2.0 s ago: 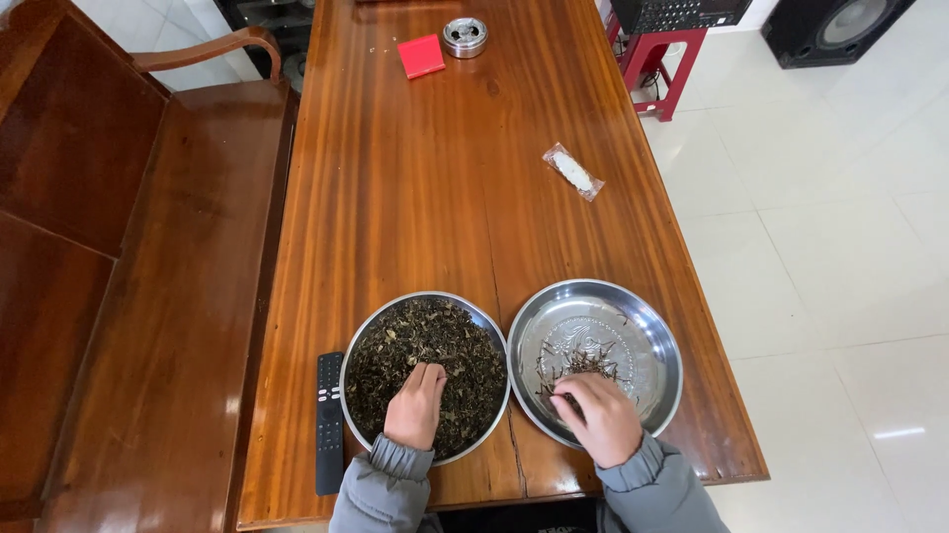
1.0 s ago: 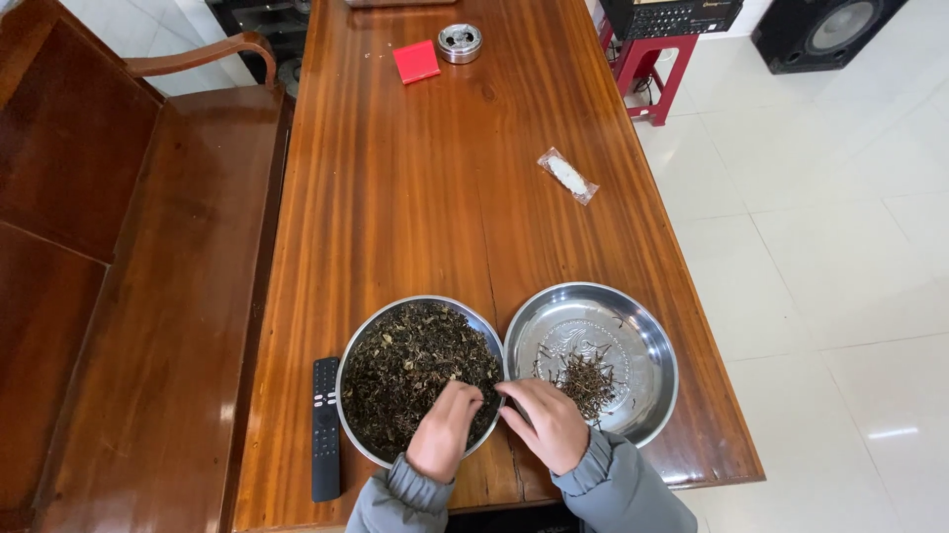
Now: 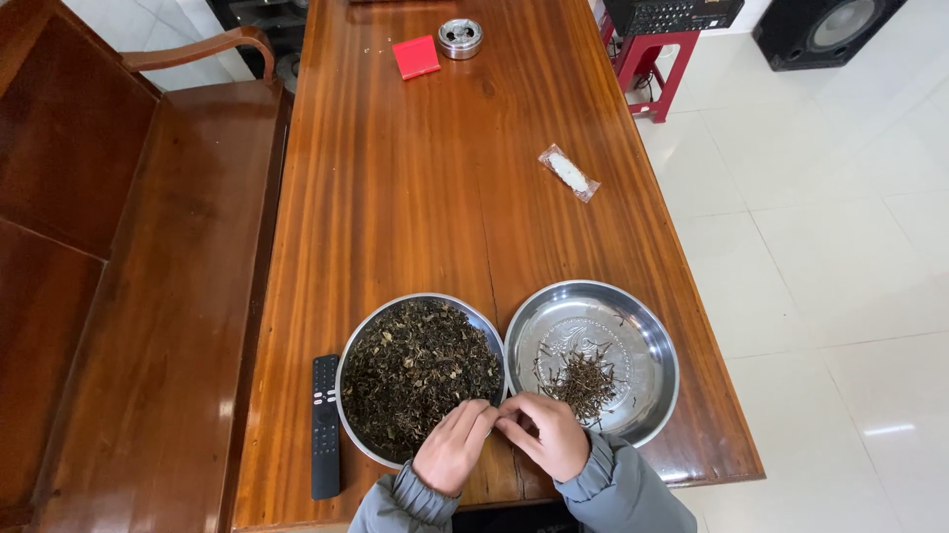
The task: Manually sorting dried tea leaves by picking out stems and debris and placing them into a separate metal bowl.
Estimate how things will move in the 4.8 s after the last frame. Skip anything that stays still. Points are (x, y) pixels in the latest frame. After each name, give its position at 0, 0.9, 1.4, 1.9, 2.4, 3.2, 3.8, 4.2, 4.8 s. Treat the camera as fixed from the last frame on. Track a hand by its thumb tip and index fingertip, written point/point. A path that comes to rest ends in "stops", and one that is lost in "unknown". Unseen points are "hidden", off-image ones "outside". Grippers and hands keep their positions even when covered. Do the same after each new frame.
dried tea stem: (497, 413) (508, 424) (565, 396) hidden hidden hidden hidden hidden hidden
left hand: (485, 422)/(496, 413) (480, 424)/(486, 411) (491, 428)/(473, 400) (478, 439)/(486, 421) (471, 411)/(467, 404) (456, 362)/(467, 362) (449, 366)/(466, 360) (448, 363)/(458, 366) (501, 412)/(508, 410)
right hand: (498, 418)/(503, 416) (510, 421)/(514, 431) (565, 398)/(576, 397) (536, 437)/(547, 425) (541, 436)/(547, 426) (533, 423)/(540, 414) (528, 420)/(536, 412) (527, 420)/(535, 413) (510, 418)/(516, 410)

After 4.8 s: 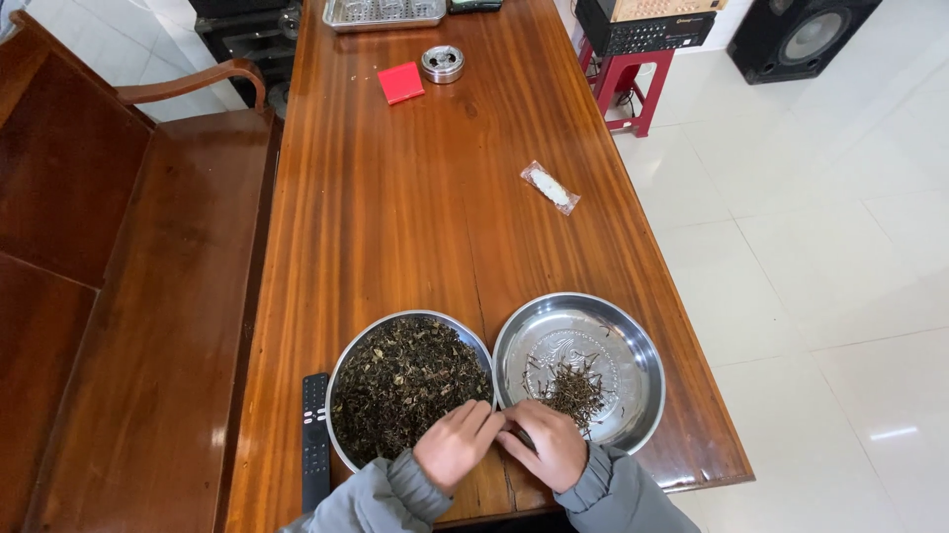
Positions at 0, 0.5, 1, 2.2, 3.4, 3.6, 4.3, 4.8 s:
dried tea stem: (503, 419) (510, 422) (569, 388) hidden hidden hidden hidden hidden
left hand: (491, 424)/(498, 422) (500, 428)/(505, 428) (435, 395)/(418, 354) (407, 363)/(402, 362) (387, 361)/(386, 359) (386, 365)/(386, 357) (382, 376)/(394, 360) (408, 390)/(427, 379)
right hand: (499, 429)/(506, 421) (502, 431)/(513, 435) (567, 393)/(571, 385) (553, 403)/(556, 396) (547, 408)/(550, 395) (545, 409)/(549, 397) (544, 408)/(548, 399) (535, 412)/(539, 402)

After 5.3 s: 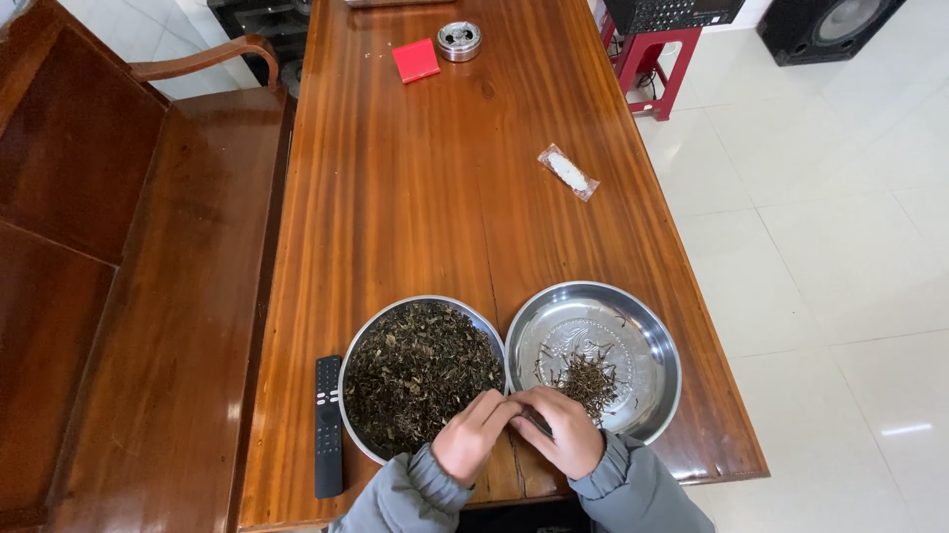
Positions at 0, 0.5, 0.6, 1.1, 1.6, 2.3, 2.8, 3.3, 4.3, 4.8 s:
dried tea stem: (515, 406) (525, 403) (535, 404) (559, 401) hidden hidden hidden hidden hidden hidden
left hand: (506, 417)/(515, 407) (520, 417)/(525, 408) (530, 420)/(533, 407) (545, 420)/(557, 405) (433, 370)/(427, 336) (418, 359)/(415, 344) (422, 367)/(417, 349) (419, 359)/(418, 356) (407, 363)/(418, 353) (402, 357)/(414, 351)
right hand: (515, 416)/(515, 400) (526, 409)/(527, 405) (535, 408)/(535, 403) (565, 406)/(563, 401) (590, 386)/(593, 374) (572, 391)/(573, 386) (568, 390)/(569, 384) (564, 393)/(566, 380) (560, 395)/(562, 385) (557, 395)/(560, 386)

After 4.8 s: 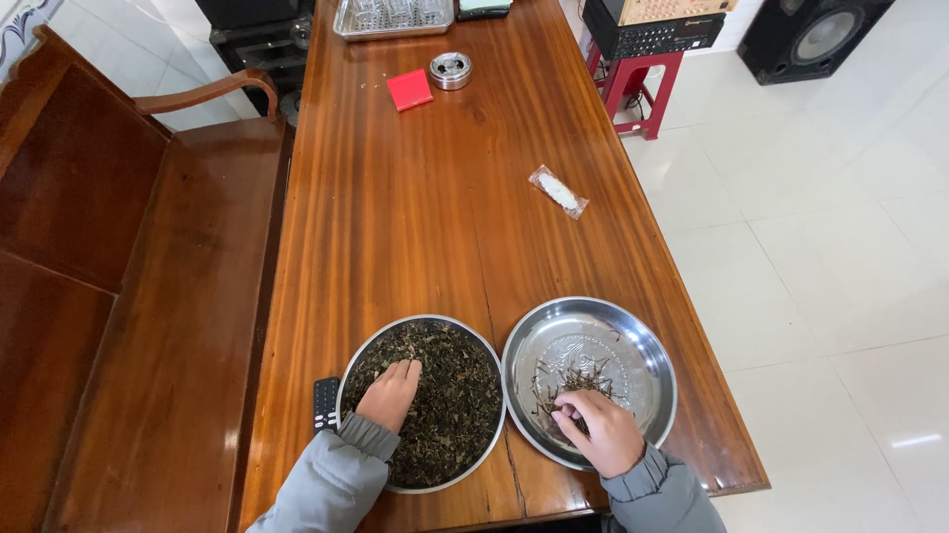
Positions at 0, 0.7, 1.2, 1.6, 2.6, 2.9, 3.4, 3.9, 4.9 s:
dried tea stem: hidden (485, 406) (528, 428) (530, 433) hidden hidden hidden hidden hidden
left hand: (401, 379)/(414, 373) (473, 421)/(486, 414) (514, 437)/(525, 431) (519, 433)/(524, 435) (435, 389)/(429, 367) (428, 384)/(426, 366) (431, 376)/(427, 365) (429, 367)/(429, 367) (424, 365)/(417, 345)
right hand: (557, 413)/(560, 404) (525, 429)/(530, 422) (520, 435)/(528, 431) (538, 437)/(542, 433) (610, 417)/(606, 416) (605, 419)/(605, 417) (556, 453)/(560, 446) (527, 468)/(529, 458) (589, 465)/(587, 455)

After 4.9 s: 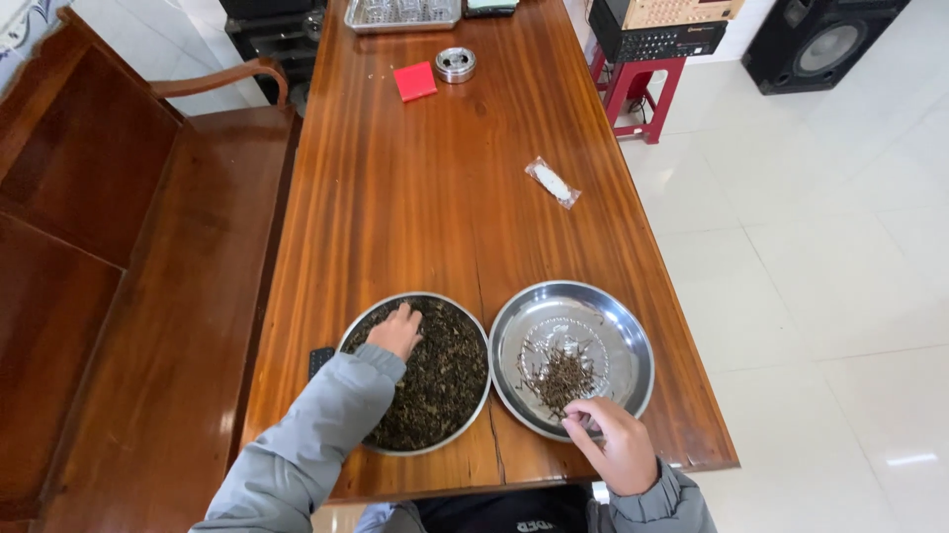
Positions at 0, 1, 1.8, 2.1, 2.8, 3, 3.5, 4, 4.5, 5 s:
left hand: (419, 339)/(413, 320) (406, 348)/(419, 333) (420, 333)/(416, 339) (417, 326)/(411, 329) (437, 330)/(431, 329) (425, 328)/(430, 327) (420, 330)/(424, 328) (424, 328)/(422, 324) (411, 327)/(417, 325) (443, 335)/(432, 324)
right hand: (567, 422)/(566, 413) (541, 387)/(542, 379) (535, 390)/(535, 379) (530, 387)/(532, 378) (528, 389)/(529, 378) stops

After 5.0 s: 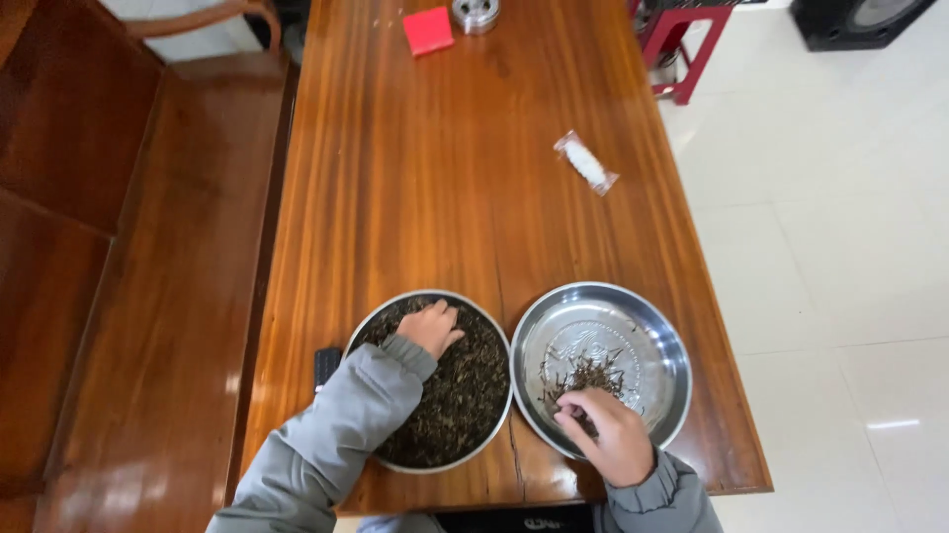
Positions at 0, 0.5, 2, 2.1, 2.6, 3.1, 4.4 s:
left hand: (462, 331)/(450, 317) (456, 331)/(448, 322) (432, 334)/(450, 325) (433, 331)/(448, 326) (424, 331)/(446, 321) (417, 334)/(405, 339) (396, 358)/(403, 345)

